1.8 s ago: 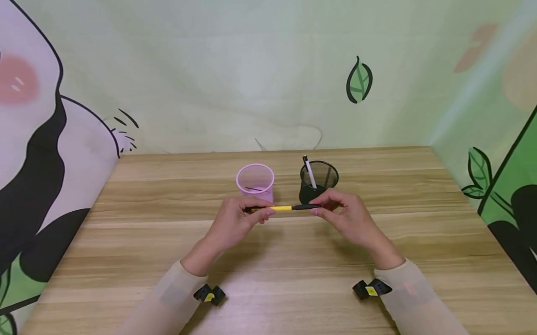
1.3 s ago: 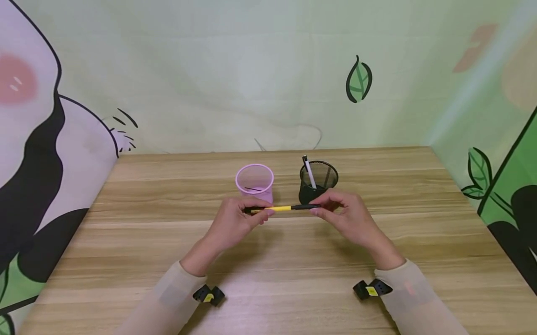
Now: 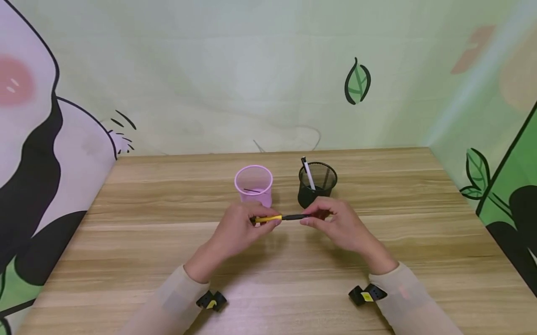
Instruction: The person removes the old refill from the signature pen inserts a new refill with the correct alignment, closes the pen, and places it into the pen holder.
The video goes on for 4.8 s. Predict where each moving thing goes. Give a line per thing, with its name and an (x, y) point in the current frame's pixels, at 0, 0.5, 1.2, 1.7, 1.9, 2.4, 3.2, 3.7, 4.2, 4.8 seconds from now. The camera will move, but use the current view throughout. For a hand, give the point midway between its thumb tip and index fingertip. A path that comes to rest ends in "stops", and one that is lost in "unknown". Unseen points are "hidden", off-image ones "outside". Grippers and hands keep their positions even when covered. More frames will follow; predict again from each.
black pen grip section: (294, 217) (294, 219) (298, 218) (300, 218) (301, 217) (306, 215) (314, 210) (314, 210) (315, 214) (316, 217)
right hand: (297, 217) (297, 219) (298, 216) (298, 216) (300, 216) (305, 213) (313, 208) (313, 209) (314, 211) (314, 213)

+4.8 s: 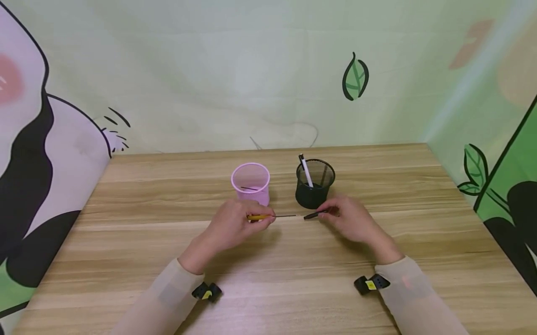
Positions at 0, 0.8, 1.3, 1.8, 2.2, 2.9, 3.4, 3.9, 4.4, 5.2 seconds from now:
right hand: (312, 211) (310, 214) (311, 213) (312, 213) (311, 213) (305, 211) (296, 216) (297, 216) (297, 215) (301, 213)

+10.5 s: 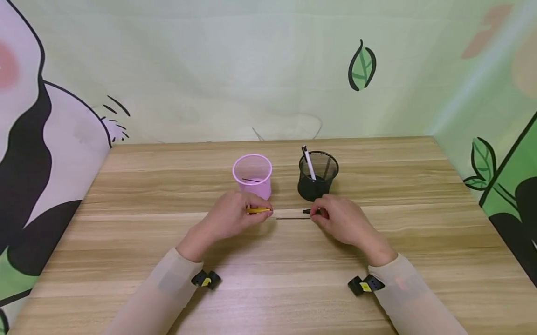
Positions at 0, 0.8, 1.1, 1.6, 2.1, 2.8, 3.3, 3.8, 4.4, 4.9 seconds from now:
yellow pen barrel: (258, 210) (259, 212) (260, 212) (260, 210) (263, 213) (268, 218) (270, 219) stops
left hand: (268, 210) (266, 211) (266, 211) (266, 207) (270, 211) (274, 215) (275, 218) stops
right hand: (306, 213) (306, 212) (305, 211) (307, 210) (310, 208) (296, 191) (277, 180) (258, 175) (245, 177) (241, 176)

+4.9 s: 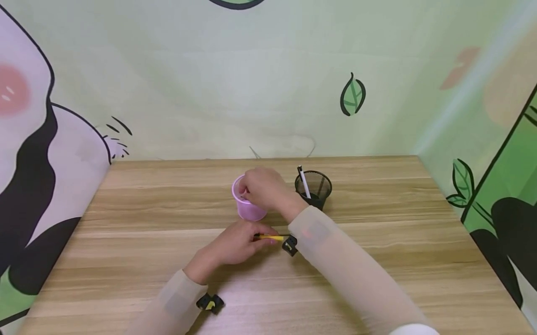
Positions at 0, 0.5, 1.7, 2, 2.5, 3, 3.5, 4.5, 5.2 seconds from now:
right hand: (240, 192) (239, 195) (241, 192) (240, 190) (240, 187) (241, 182) (243, 180) (248, 177) (250, 177)

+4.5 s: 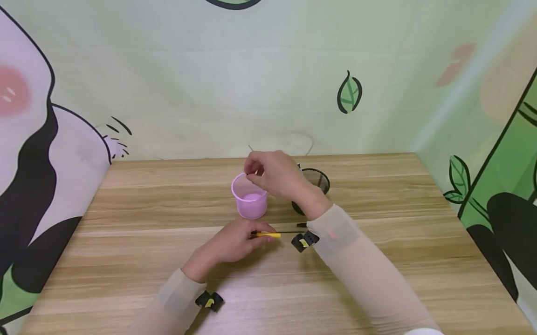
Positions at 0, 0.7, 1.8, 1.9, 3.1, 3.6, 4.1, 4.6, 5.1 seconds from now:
yellow pen barrel: (266, 234) (264, 232) (264, 231) (264, 231) (263, 228) (262, 226) stops
thin dark pen refill: (254, 174) (255, 174) (272, 183) (274, 184) (283, 211) (289, 216) (291, 218) (293, 224) (292, 225)
right hand: (246, 176) (248, 175) (266, 183) (267, 184) (276, 207) (283, 213) (286, 216) (290, 221) (290, 222)

